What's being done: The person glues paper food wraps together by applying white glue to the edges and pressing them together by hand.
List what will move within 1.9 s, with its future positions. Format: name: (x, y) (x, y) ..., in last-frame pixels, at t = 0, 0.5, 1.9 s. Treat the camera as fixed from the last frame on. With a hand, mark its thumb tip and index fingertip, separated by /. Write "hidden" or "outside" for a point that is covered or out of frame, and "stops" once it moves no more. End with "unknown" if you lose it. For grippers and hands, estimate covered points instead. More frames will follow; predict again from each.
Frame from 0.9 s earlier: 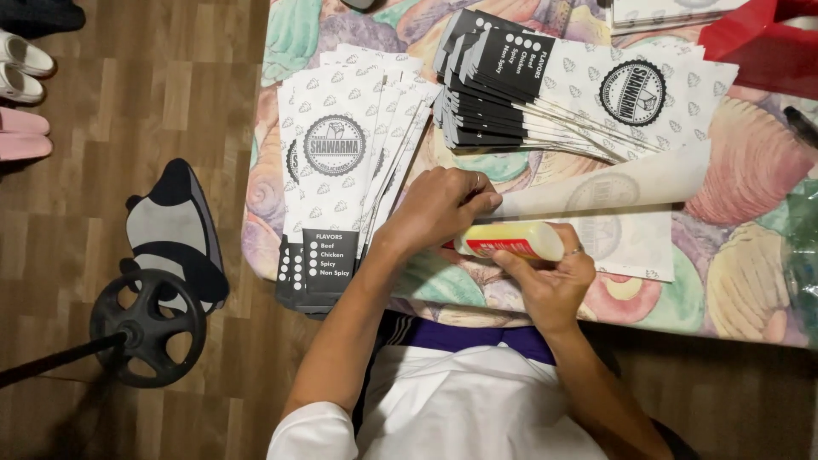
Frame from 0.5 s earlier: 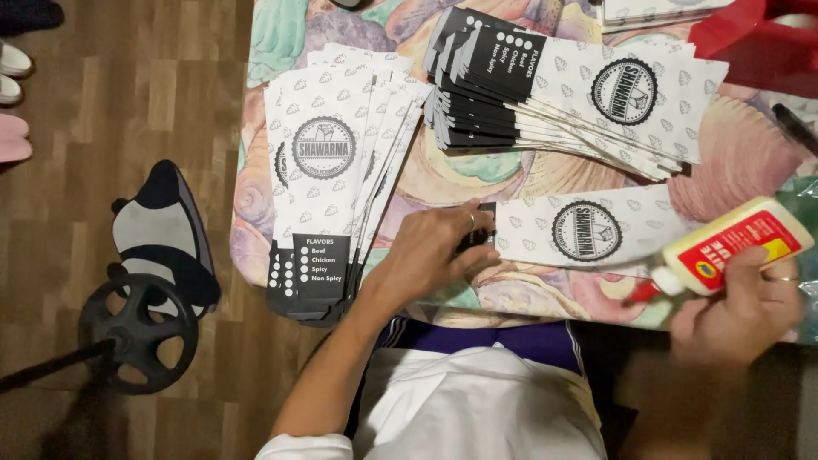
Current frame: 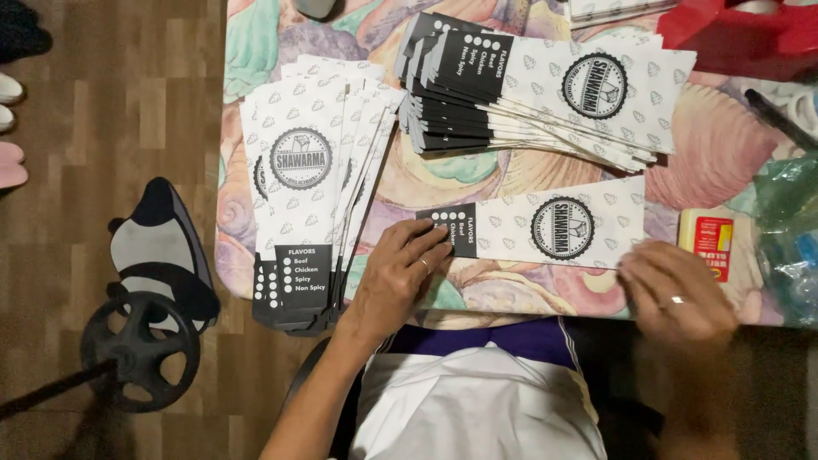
left hand: (450, 257)/(450, 243) (439, 254)/(445, 244) (446, 274)/(459, 256)
right hand: (631, 262)/(634, 257) (596, 260)/(594, 258) (514, 288)/(516, 257)

